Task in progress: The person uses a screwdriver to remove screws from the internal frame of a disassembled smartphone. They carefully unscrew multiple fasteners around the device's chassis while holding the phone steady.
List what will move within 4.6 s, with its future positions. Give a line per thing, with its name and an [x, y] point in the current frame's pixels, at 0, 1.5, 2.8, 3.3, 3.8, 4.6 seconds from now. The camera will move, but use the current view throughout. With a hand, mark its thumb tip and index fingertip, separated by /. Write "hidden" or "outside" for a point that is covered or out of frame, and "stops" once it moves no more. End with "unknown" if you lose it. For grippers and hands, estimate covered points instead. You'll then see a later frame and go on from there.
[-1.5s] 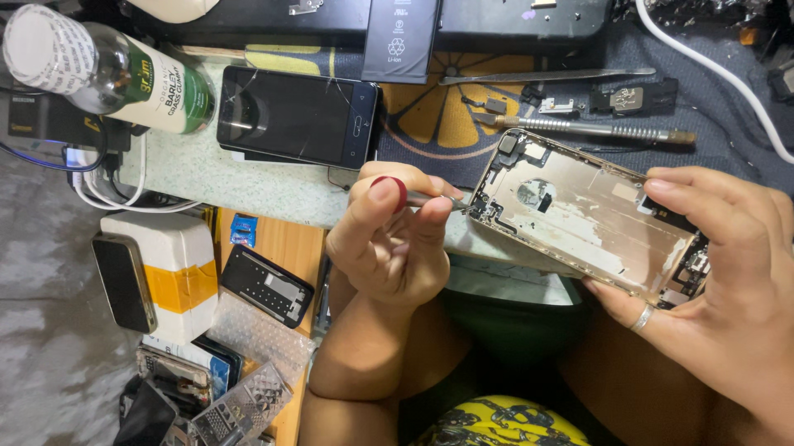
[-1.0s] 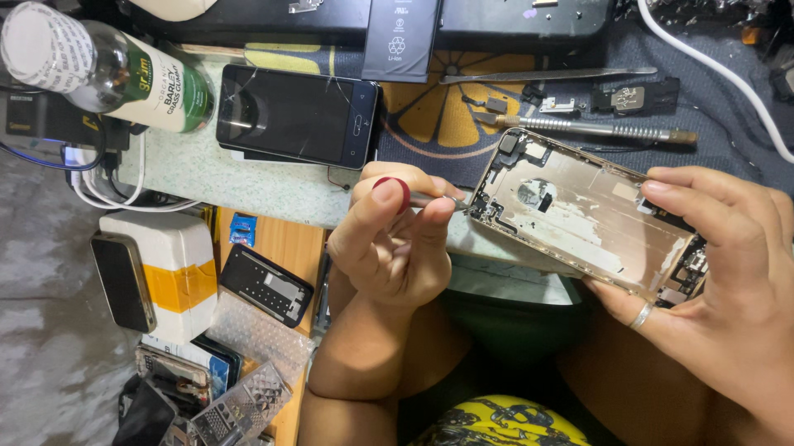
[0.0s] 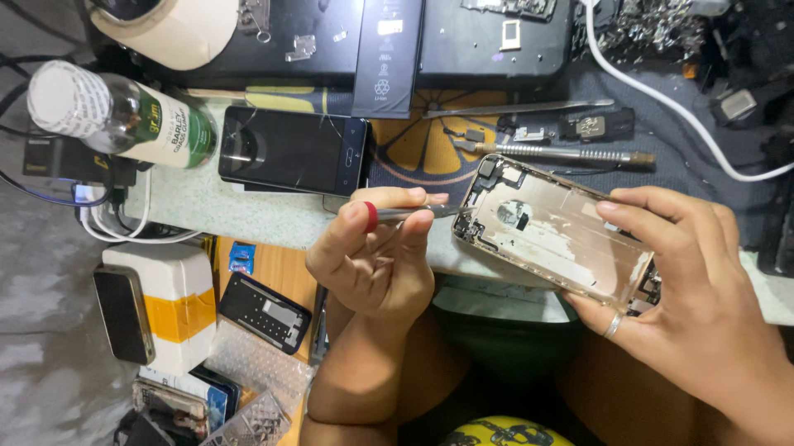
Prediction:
gold opened smartphone chassis: [558, 232] [555, 256] [530, 244] stops
red-capped screwdriver: [409, 213] [412, 190] [415, 194] [440, 199] [440, 151] [421, 153]
left hand: [426, 219]/[353, 209] [405, 191]/[331, 188] [413, 198]/[345, 173] [446, 205]/[391, 182] [448, 155]/[392, 121] [423, 150]/[353, 130]
right hand: [580, 293]/[613, 207] [557, 191]/[530, 152] [559, 173]/[557, 156] [564, 177]/[557, 161] [567, 172]/[562, 158] [584, 164]/[581, 148]

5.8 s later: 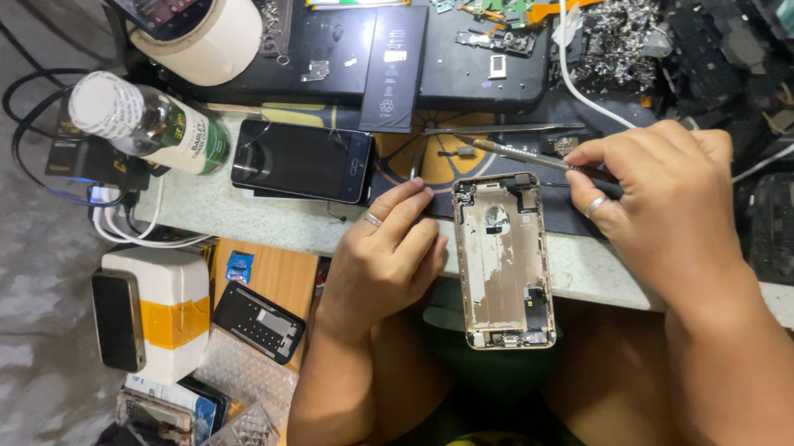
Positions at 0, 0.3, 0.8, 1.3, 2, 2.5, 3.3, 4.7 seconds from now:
gold opened smartphone chassis: [504, 261] [504, 261] [504, 261] [523, 267] [511, 276] stops
red-capped screwdriver: [416, 171] [418, 179] [422, 191] [426, 205] stops
silver ribbed screwdriver with brass ends: [546, 161] [530, 180] [597, 239] [401, 174] [394, 184] [396, 186] [395, 186] [415, 185]
left hand: [443, 231]/[432, 220] [437, 187]/[442, 168] [505, 208]/[532, 180] [452, 175]/[432, 148] [423, 188]/[346, 143] [424, 192]/[351, 147] [423, 190]/[355, 144] [444, 192]/[397, 146]
right hand: [569, 177]/[582, 170] [559, 200]/[569, 179] [626, 275]/[736, 194] [551, 224]/[575, 169] [492, 231]/[493, 190] stops

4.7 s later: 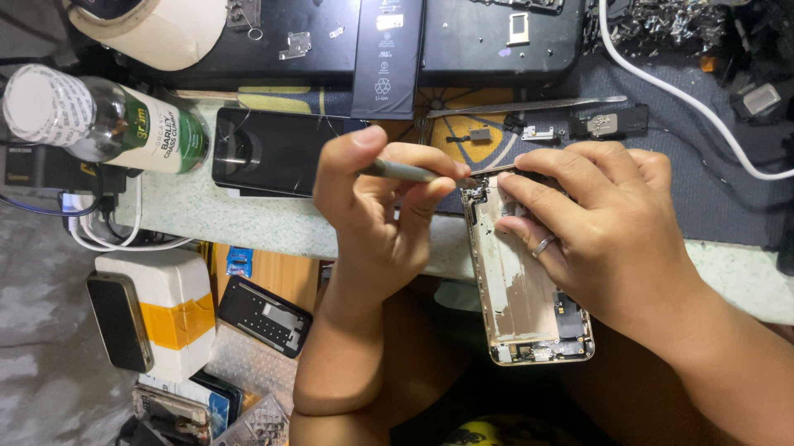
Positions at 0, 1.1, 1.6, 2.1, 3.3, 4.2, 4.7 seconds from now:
silver ribbed screwdriver with brass ends: [412, 172] hidden hidden [474, 164] [455, 158] [459, 177] [469, 165]
left hand: [445, 186]/[382, 137] [487, 193]/[491, 153] [486, 182]/[502, 138] [487, 175]/[468, 125] [471, 167]/[439, 112] [468, 184]/[446, 136] [479, 178]/[457, 133]

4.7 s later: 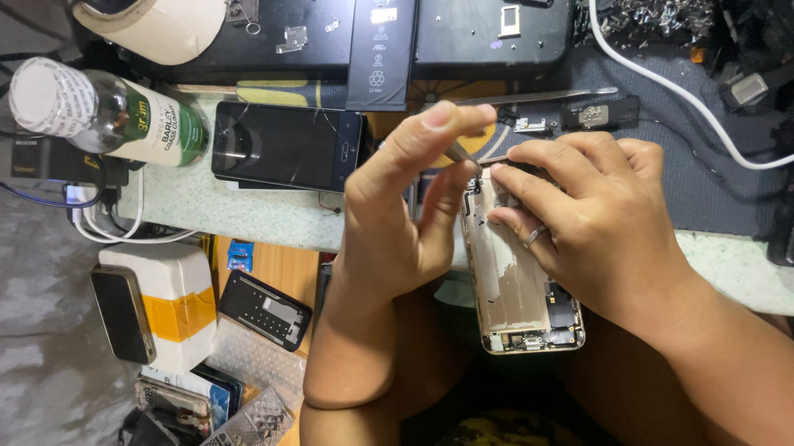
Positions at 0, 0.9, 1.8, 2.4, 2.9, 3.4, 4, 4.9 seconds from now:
silver ribbed screwdriver with brass ends: [458, 152] [423, 154] [426, 154] [423, 164] [422, 161] [443, 170] [430, 161] [442, 167]
left hand: [470, 166]/[445, 119] [443, 163]/[375, 103] [444, 162]/[391, 104] [437, 166]/[379, 100] [431, 171]/[369, 111] [443, 172]/[419, 133] [445, 168]/[395, 115] [447, 169]/[419, 123]

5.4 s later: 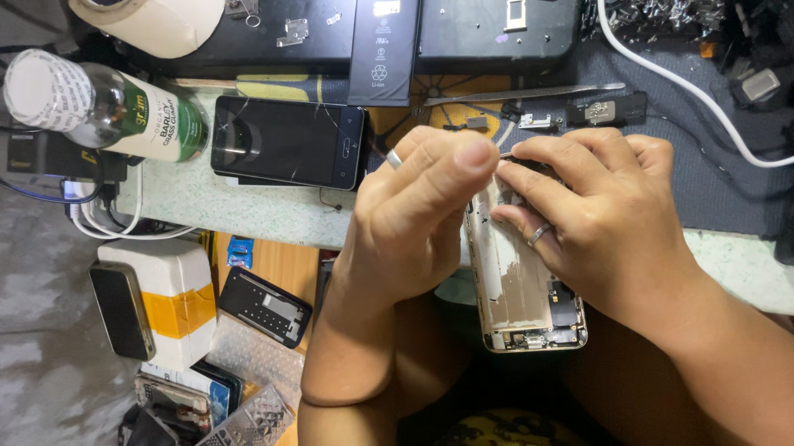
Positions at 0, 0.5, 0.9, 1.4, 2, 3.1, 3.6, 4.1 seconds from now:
silver ribbed screwdriver with brass ends: [461, 138] [477, 115] [420, 110] [393, 130] [455, 201] [449, 158] [444, 176] [422, 182]
left hand: [473, 170]/[486, 139] [493, 126]/[451, 73] [440, 123]/[361, 65] [426, 141]/[327, 105] [473, 201]/[456, 193] [452, 165]/[421, 132] [458, 179]/[416, 145] [445, 189]/[365, 172]

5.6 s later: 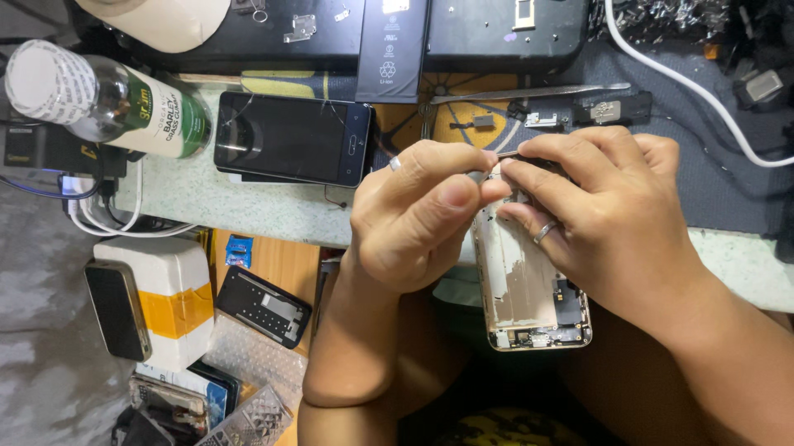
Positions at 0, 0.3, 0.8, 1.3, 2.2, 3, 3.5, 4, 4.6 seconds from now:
gold opened smartphone chassis: [528, 253] [530, 254] [526, 253] [530, 252] [531, 249] [531, 248] [543, 254] stops
silver ribbed screwdriver with brass ends: hidden hidden [418, 149] [388, 171] [395, 185] [420, 181] [443, 198] hidden hidden
left hand: [498, 188]/[478, 170] [491, 172]/[501, 142] [432, 162]/[360, 122] [416, 170]/[317, 174] [413, 192]/[331, 179] [432, 192]/[381, 165] [449, 201]/[417, 197] [467, 215]/[472, 214] [476, 188]/[474, 167]
right hand: [508, 213]/[508, 166] [505, 213]/[510, 166] [505, 215]/[508, 167] [527, 218]/[496, 181] [538, 223]/[492, 182] [543, 223]/[493, 181] [547, 227]/[496, 180] [547, 235]/[498, 185] [548, 239]/[499, 184]

